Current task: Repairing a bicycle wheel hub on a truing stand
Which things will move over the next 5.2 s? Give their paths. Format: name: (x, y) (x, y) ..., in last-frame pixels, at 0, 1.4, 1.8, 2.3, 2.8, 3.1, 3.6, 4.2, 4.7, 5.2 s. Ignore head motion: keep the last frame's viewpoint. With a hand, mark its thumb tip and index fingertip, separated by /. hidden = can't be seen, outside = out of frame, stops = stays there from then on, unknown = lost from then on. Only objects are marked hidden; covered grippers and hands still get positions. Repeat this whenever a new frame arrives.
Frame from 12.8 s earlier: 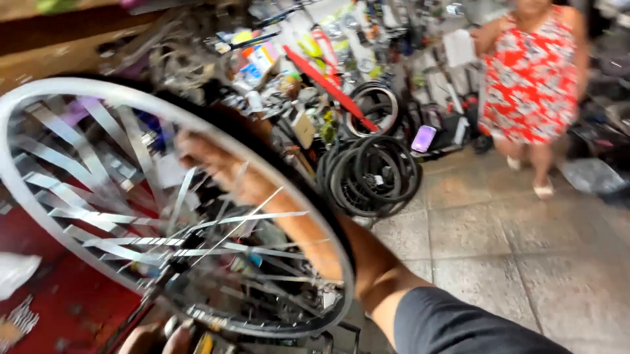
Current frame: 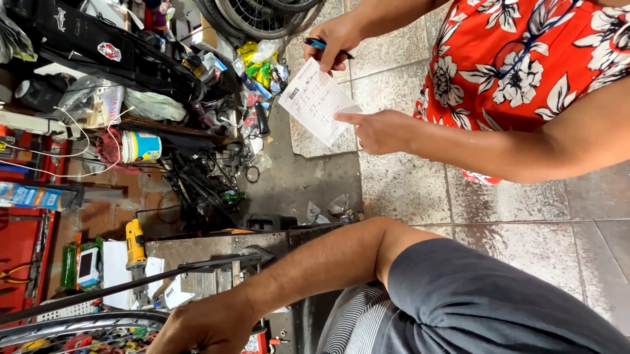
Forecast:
spoked bicycle wheel: (84, 332) outside outside outside outside outside outside outside outside outside

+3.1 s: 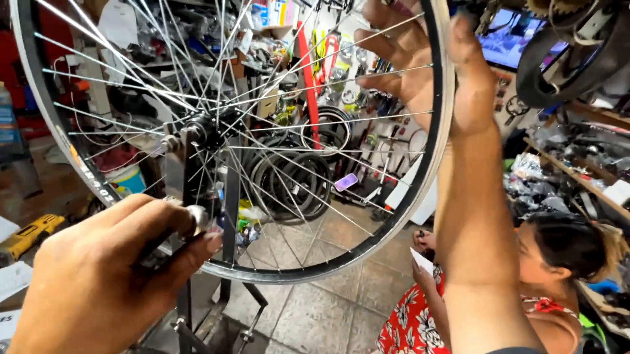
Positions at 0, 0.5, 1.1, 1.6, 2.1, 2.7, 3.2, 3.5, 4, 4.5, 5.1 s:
spoked bicycle wheel: (228, 116) (256, 114) (274, 116) (329, 117) (341, 127) (384, 144) (395, 154) (368, 163) (351, 161) (309, 137) (299, 125)
round metal spoke wrench: (196, 218) (190, 210) (189, 209) (209, 217) (207, 235) (354, 185) (428, 154) (436, 158) (440, 154) (423, 138) (424, 147)
left hand: (210, 241)/(189, 234) (206, 236)/(180, 235) (220, 222)/(186, 231) (228, 237)/(200, 244) (223, 250)/(206, 243) (372, 203)/(345, 172) (433, 166)/(424, 141) (447, 178)/(433, 148) (434, 170)/(443, 143) (426, 146)/(425, 121) (427, 145)/(419, 137)
right hand: (461, 27)/outside outside outside (482, 43)/outside (420, 54)/outside (445, 138)/(446, 68) (452, 181)/(446, 119) (453, 176)/(442, 116) (467, 165)/(442, 113) (443, 145)/(424, 109) (441, 149)/(428, 121)

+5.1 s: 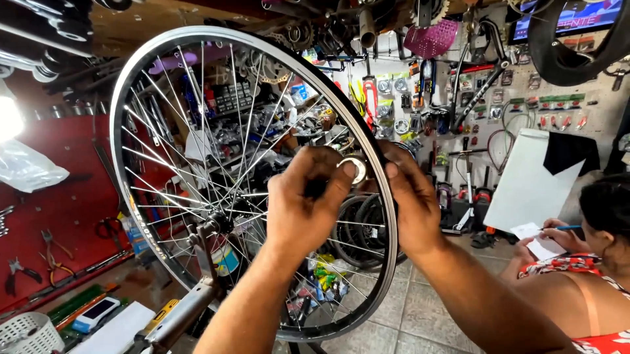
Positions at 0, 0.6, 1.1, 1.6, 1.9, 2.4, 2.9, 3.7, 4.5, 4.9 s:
round metal spoke wrench: (353, 171) (352, 179) (348, 194) (347, 148) (353, 152) (351, 155) (351, 161) (345, 156) (340, 154) (350, 164)
left hand: (355, 169)/(347, 164) (354, 176)/(349, 160) (360, 204)/(347, 174) (361, 167)/(344, 125) (363, 169)/(356, 138) (343, 150)/(332, 159) (345, 162)/(339, 143) (360, 174)/(336, 130) (336, 151)/(324, 187) (347, 170)/(336, 145)
right hand: (390, 166)/(375, 143) (393, 173)/(377, 153) (379, 137)/(346, 109) (389, 166)/(369, 128) (391, 168)/(367, 120) (391, 167)/(369, 129) (392, 174)/(374, 140) (384, 163)/(362, 123) (386, 167)/(370, 135) (388, 168)/(370, 142)

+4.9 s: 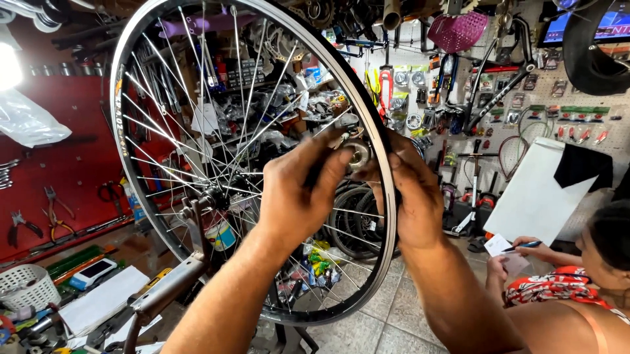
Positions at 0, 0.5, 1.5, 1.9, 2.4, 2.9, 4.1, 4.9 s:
round metal spoke wrench: (356, 154) (346, 175) (349, 135) (340, 132) (355, 154) (344, 153) (349, 157) (337, 160)
left hand: (352, 160)/(344, 132) (362, 188)/(344, 151) (360, 162)/(343, 108) (343, 134)/(336, 159) (356, 164)/(350, 144) (364, 174)/(334, 136) (357, 181)/(344, 145) (345, 170)/(328, 149)
right hand: (395, 162)/(380, 133) (386, 132)/(357, 89) (392, 157)/(378, 117) (391, 157)/(371, 119) (390, 165)/(372, 120) (389, 151)/(369, 102) (394, 165)/(381, 135) (373, 114)/(340, 74)

